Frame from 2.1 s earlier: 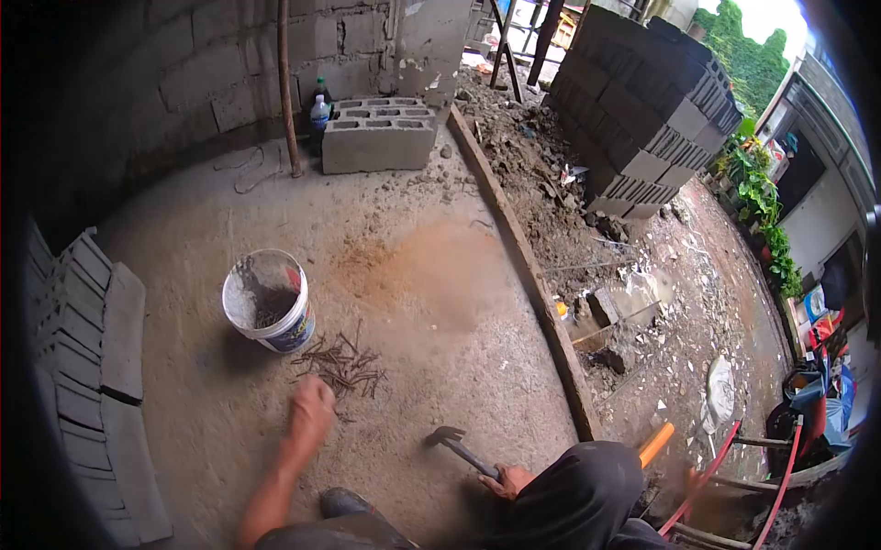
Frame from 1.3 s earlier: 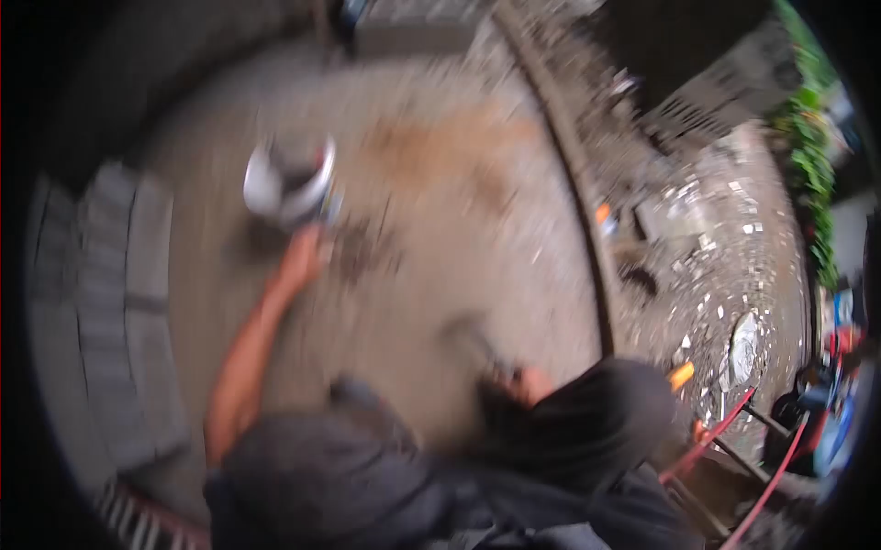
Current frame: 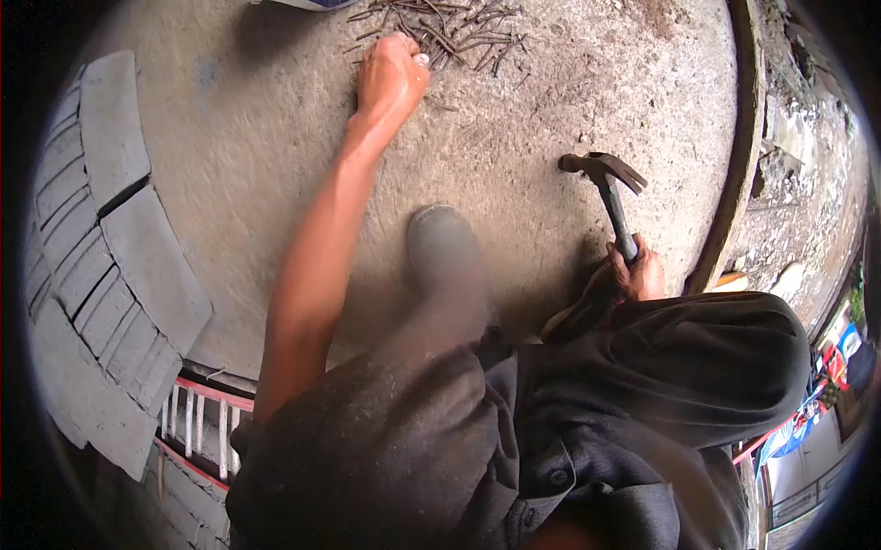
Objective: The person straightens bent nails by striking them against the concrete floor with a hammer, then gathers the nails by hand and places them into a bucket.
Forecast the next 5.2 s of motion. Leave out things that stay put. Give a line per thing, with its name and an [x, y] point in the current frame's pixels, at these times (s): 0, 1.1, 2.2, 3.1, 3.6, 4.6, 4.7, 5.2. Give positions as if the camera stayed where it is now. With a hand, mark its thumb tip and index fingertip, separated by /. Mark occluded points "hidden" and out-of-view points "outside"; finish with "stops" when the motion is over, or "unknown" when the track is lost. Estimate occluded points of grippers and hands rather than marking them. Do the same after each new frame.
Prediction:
claw hammer: [610, 199] [611, 193] [596, 160] [562, 160] [554, 158] [579, 144] [602, 145] [544, 155]
rusty nail: hidden [465, 131] [489, 138] [487, 136] [486, 127] [484, 135] stops
left hand: [426, 56]/[414, 48] [439, 140]/[441, 114] [463, 148]/[465, 141] [466, 145]/[467, 137] [466, 156]/[461, 134] [464, 159]/[465, 149] stops
right hand: [611, 246]/[626, 253] [611, 247]/[630, 241] [605, 233]/[614, 223] [578, 223]/[593, 223] [574, 223]/[587, 216] [586, 210]/[590, 200] [596, 219]/[599, 198] [577, 210]/[588, 208]

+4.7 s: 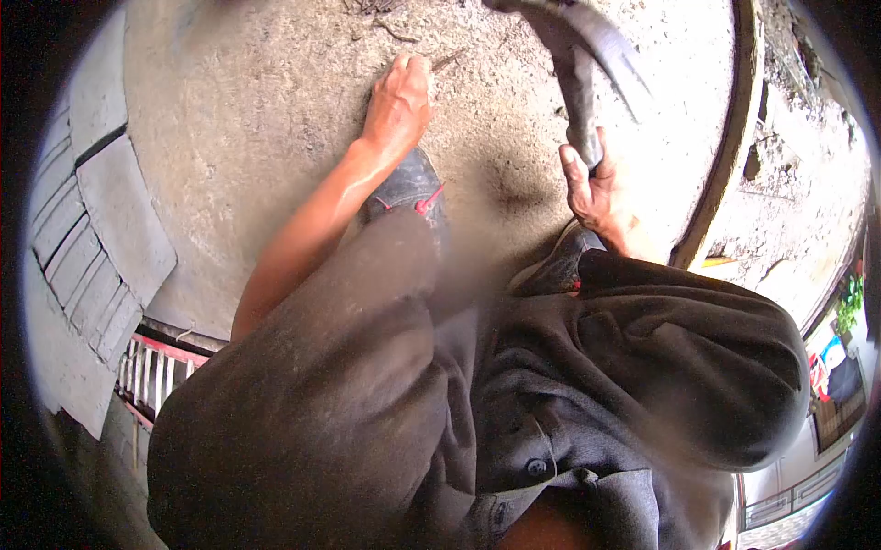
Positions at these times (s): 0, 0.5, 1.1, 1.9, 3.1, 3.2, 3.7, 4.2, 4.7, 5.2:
claw hammer: [575, 71] [512, 86] [561, 72] [564, 103] [557, 82] [578, 66] [564, 59] [575, 67] [539, 91] [574, 132]
rusty nail: [445, 60] [444, 63] [442, 65] [442, 81] [438, 80] [437, 77] [436, 78] [443, 80] [431, 80] [427, 75]
left hand: [422, 87]/[422, 74] [422, 83]/[423, 74] [426, 82]/[422, 75] [425, 98]/[418, 89] [415, 92]/[412, 89] [413, 89]/[409, 87] [416, 89]/[405, 92] [421, 94]/[414, 91] [406, 102]/[404, 92] [412, 97]/[405, 89]
right hand: [568, 150]/[572, 130] [548, 146]/[562, 146] [566, 141]/[576, 130] [577, 170]/[583, 167] [563, 149]/[569, 148] [583, 148]/[587, 140] [571, 145]/[574, 137] [574, 152]/[574, 135] [555, 160]/[564, 154] [585, 193]/[603, 189]

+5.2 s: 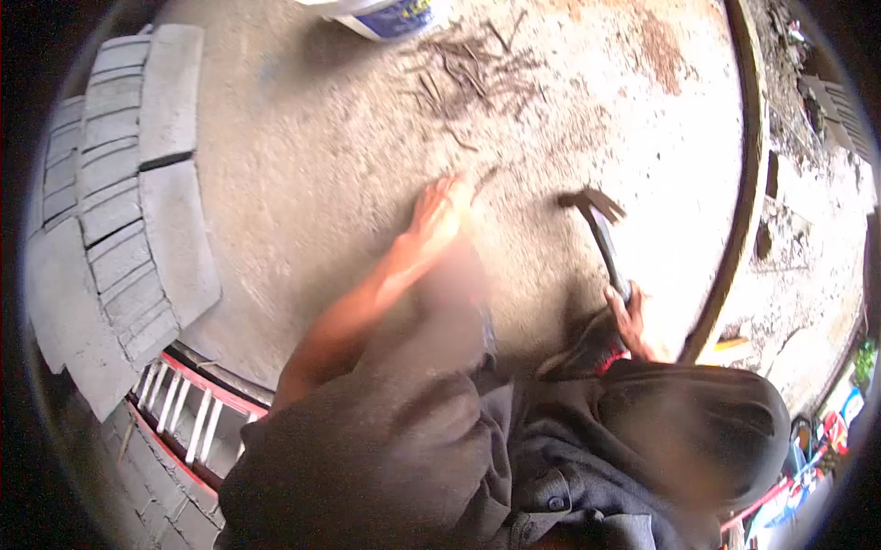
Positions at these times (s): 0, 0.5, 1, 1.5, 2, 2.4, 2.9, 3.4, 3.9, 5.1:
claw hammer: [602, 236] [603, 243] [605, 243] [606, 245] [596, 224] [557, 212] [553, 207] [548, 201] [526, 201] [582, 250]
left hand: [470, 200]/[464, 191] outside [437, 65]/[450, 55] [479, 179]/[485, 172] [482, 190]/[483, 179] [482, 192]/[480, 185] [481, 191]/[481, 185] [481, 188]/[477, 183] [478, 192]/[478, 181] [490, 197]/[484, 189]
right hand: [608, 291]/[624, 286] [605, 295]/[623, 304] [606, 292]/[622, 299] [604, 292]/[622, 287] [601, 280]/[613, 269] [573, 261]/[586, 244] [567, 254]/[582, 238] [564, 246]/[577, 233] [565, 252]/[588, 227] [599, 288]/[607, 272]

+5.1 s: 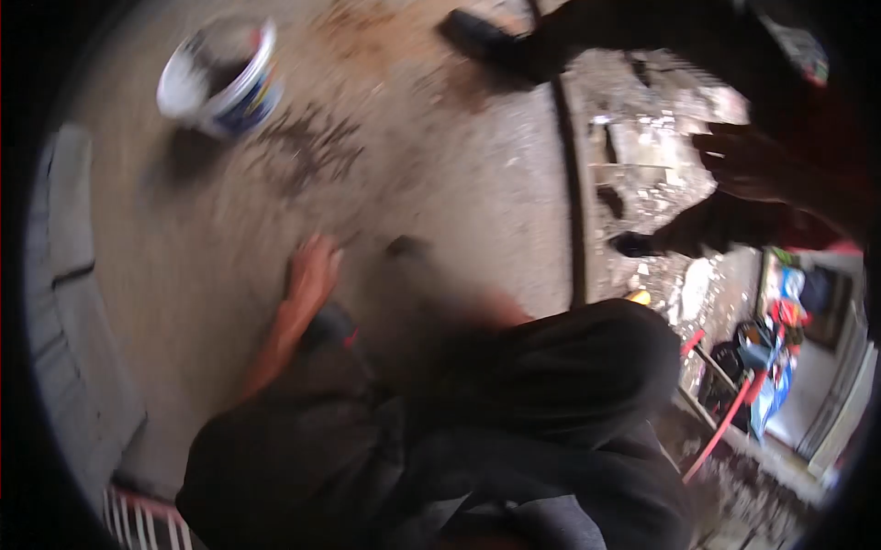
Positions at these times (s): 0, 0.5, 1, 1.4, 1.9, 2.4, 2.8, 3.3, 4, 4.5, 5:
claw hammer: [434, 275] [408, 251] [392, 238] [382, 246] [385, 244] [400, 245] [389, 248] [385, 255] [406, 224] [413, 222] [383, 243]
right hand: [459, 300]/[463, 286] [428, 289]/[440, 279] [403, 274]/[411, 260] [407, 276]/[416, 265] [413, 272]/[430, 268] [421, 277]/[437, 271] [413, 272]/[432, 269] [413, 281]/[431, 274] [423, 265]/[432, 257] [425, 266]/[432, 254] [408, 267]/[429, 263]

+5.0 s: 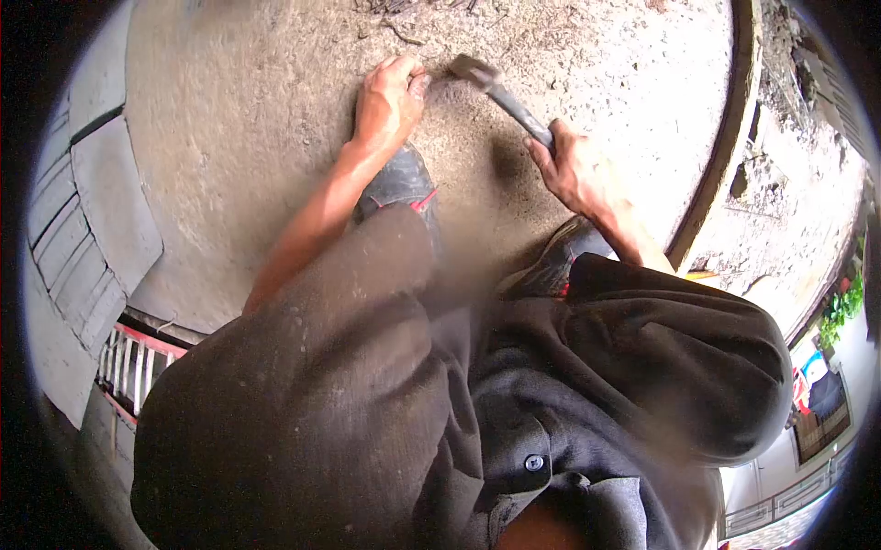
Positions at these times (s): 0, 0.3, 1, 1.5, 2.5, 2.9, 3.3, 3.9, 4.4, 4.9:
claw hammer: [504, 98] [542, 94] [555, 92] [581, 148] stops
left hand: [425, 77]/[420, 72] [424, 76]/[417, 72] [427, 82]/[422, 76] [429, 98]/[432, 85] outside outside outside outside outside outside
right hand: [529, 139]/[555, 144] [547, 149]/[567, 157] [553, 148]/[565, 145] [576, 208]/[587, 190] [583, 195]/[597, 205] stops

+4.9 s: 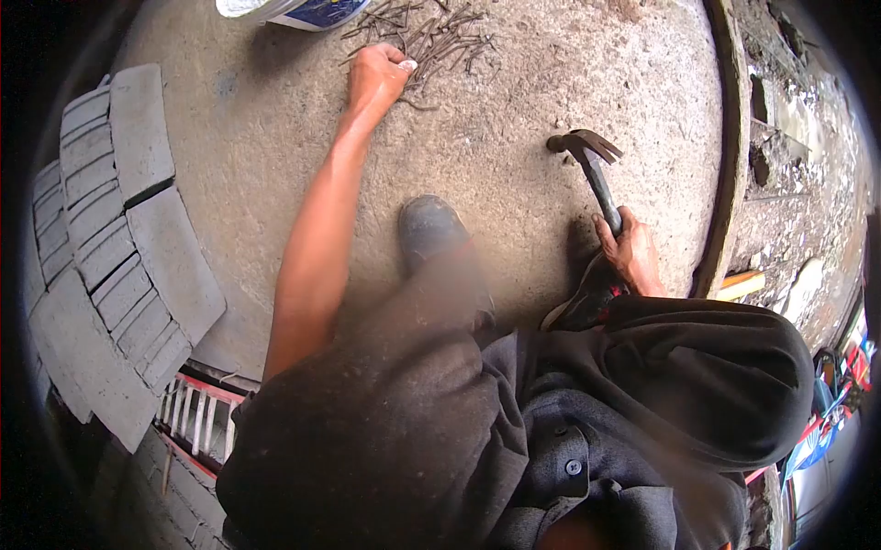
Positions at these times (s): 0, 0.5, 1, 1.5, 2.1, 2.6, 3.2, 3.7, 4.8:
claw hammer: [595, 175] [594, 175] [593, 175] [572, 158] [572, 142] [587, 165] [597, 171] [593, 178] [594, 161]
rusty nail: hidden hidden [503, 130] [509, 136] [512, 134] [515, 140] [524, 145] [519, 149] [527, 146]
left hand: [412, 64]/[401, 64] [406, 54]/[398, 59] [487, 149]/[486, 137] [492, 153]/[490, 147] [497, 153]/[493, 149] [498, 157]/[493, 150] [504, 165]/[504, 156] stops
right hand: [598, 219]/[616, 226] [597, 219]/[614, 227] [598, 229]/[611, 224] [589, 214]/[599, 189] [591, 200]/[599, 186] [596, 217]/[606, 208] [611, 225]/[623, 202] [603, 226]/[614, 208] [606, 216]/[617, 203]

